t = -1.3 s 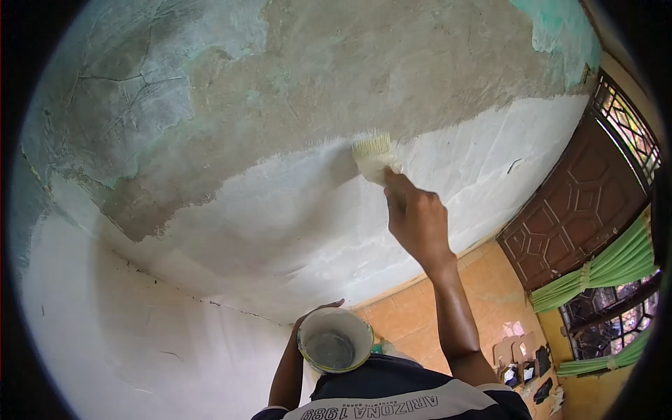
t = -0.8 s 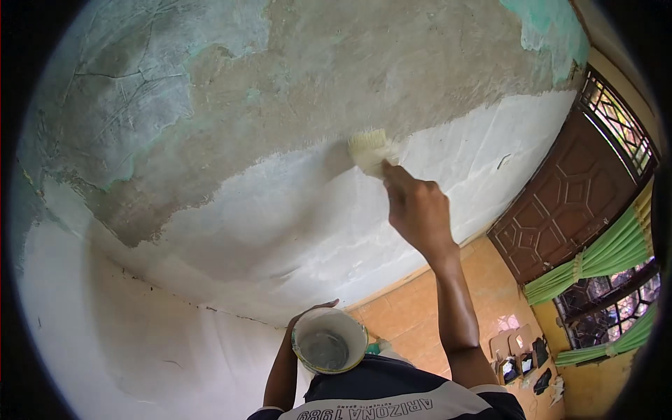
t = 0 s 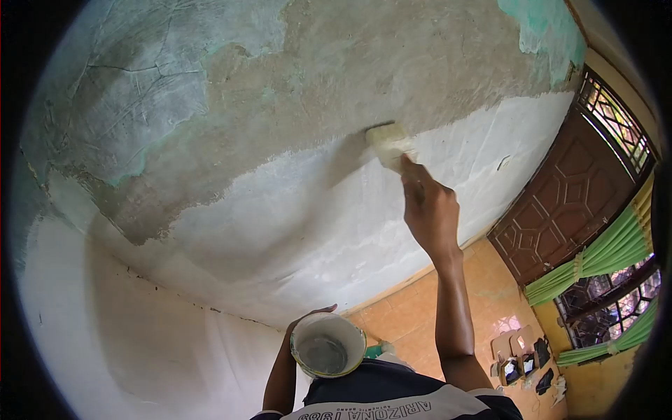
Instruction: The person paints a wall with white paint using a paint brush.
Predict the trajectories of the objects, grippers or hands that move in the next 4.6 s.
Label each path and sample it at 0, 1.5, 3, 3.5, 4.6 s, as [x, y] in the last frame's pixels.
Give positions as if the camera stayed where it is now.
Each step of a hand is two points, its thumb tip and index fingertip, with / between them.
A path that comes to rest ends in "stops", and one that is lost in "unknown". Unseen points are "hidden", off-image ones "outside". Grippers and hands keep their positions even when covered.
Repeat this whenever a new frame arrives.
wide cream paint brush: [394, 150] [395, 150] [391, 164] [401, 171] [407, 148]
small white paint bucket: [328, 344] [343, 341] [348, 336] [350, 337] [362, 332]
left hand: [334, 308]/[333, 321] [344, 312]/[347, 311] [350, 304]/[354, 303] [352, 297]/[352, 312] [364, 302]/[365, 303]
right hand: [405, 184]/[401, 166] [408, 182]/[404, 162] [405, 192]/[401, 171] [414, 193]/[408, 176] [413, 176]/[414, 154]

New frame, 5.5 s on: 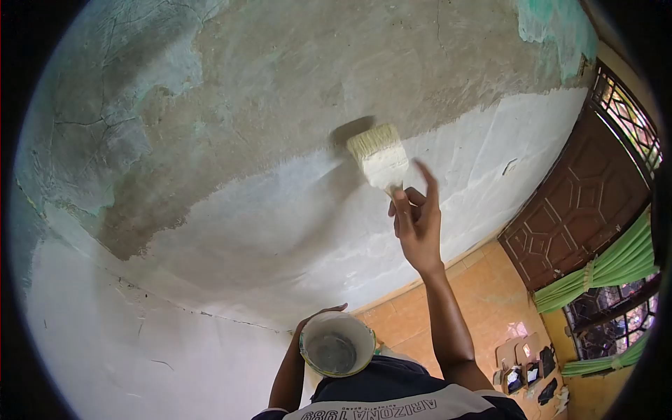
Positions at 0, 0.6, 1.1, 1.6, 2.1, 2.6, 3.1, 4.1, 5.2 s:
wide cream paint brush: [383, 163] [370, 157] [370, 159] [373, 165] [377, 167] [383, 168] [384, 174] [384, 156] [375, 182]
left hand: [336, 319]/[342, 309] [330, 307]/[336, 303] [338, 311]/[345, 306] [345, 321]/[349, 322] [337, 332]/[341, 330] [342, 324]/[345, 324] [339, 319]/[343, 318] [331, 307]/[332, 323] [338, 314]/[341, 319]
right hand: [396, 199]/[400, 174] [375, 192]/[375, 161] [374, 193]/[376, 159] [384, 199]/[385, 168] [391, 198]/[387, 176] [397, 200]/[389, 175] [402, 204]/[392, 182] [398, 198]/[388, 174] [388, 211]/[381, 188]

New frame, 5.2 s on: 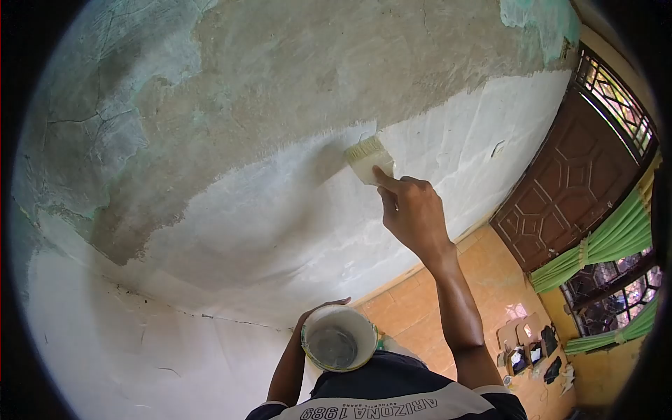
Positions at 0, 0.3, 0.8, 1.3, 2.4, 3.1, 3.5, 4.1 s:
wide cream paint brush: [372, 164] [369, 150] [380, 150] [384, 147] [395, 134] [379, 161] [377, 151] [376, 169]
right hand: [387, 191]/[377, 169] [383, 183]/[375, 159] [391, 180]/[383, 156] [399, 179]/[388, 157] [405, 171]/[397, 145] [394, 182]/[386, 162] [393, 184]/[380, 161] [392, 191]/[381, 168]

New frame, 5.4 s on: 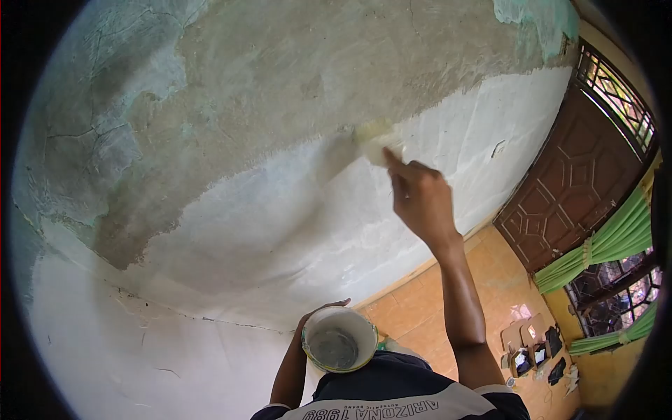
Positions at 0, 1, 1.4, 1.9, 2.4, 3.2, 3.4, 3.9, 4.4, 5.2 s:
wide cream paint brush: [381, 146] [378, 164] [372, 155] [376, 149] [367, 152] [375, 148] [365, 161] [359, 154] [359, 131] [352, 135]
right hand: [395, 176]/[384, 154] [395, 193]/[384, 171] [393, 183]/[381, 161] [389, 187]/[379, 163] [385, 183]/[376, 163] [388, 184]/[379, 158] [380, 190]/[371, 166] [382, 180]/[374, 157] [373, 171]/[366, 141] [367, 170]/[360, 143]

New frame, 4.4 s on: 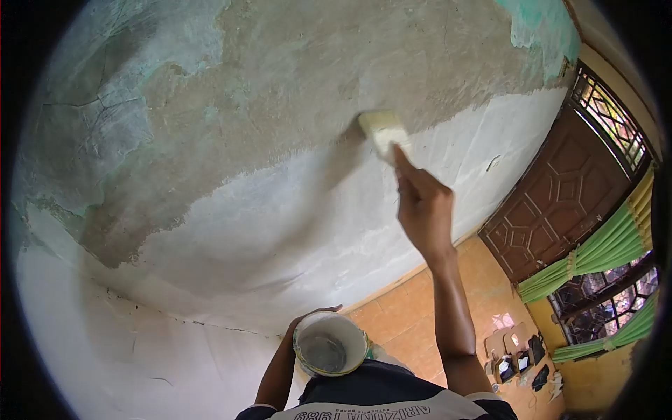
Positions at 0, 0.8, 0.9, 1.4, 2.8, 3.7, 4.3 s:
wide cream paint brush: [388, 139] [381, 141] [403, 139] [398, 157] [388, 159] [384, 151] [381, 145]
small white paint bucket: [331, 343] [337, 346] [338, 350] [340, 355] [339, 352] [339, 345] [338, 343]
left hand: [337, 312]/[337, 317] [343, 319]/[347, 320] [341, 315]/[343, 322] [343, 316]/[343, 330] [342, 323]/[346, 317] stops
right hand: [398, 179]/[395, 148] [392, 177]/[389, 150] [414, 174]/[411, 148] [414, 187]/[405, 162] [407, 183]/[395, 165] [405, 178]/[395, 158] [405, 179]/[397, 156]

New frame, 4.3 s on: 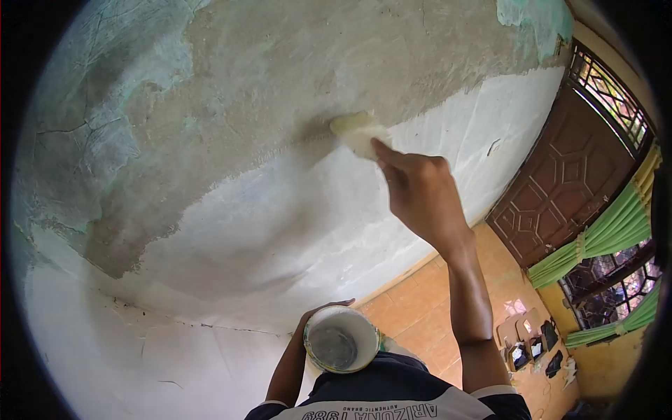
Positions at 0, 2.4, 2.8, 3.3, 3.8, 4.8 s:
wide cream paint brush: [363, 136] [367, 161] [356, 162] [338, 144] [350, 146] [352, 148]
small white paint bucket: [341, 339] hidden [357, 345] [343, 344] [340, 352] [324, 353]
right hand: [390, 170]/[381, 147] [382, 189]/[373, 164] [371, 193]/[361, 169] [350, 181]/[344, 149] [370, 178]/[364, 150] [367, 177]/[362, 156]

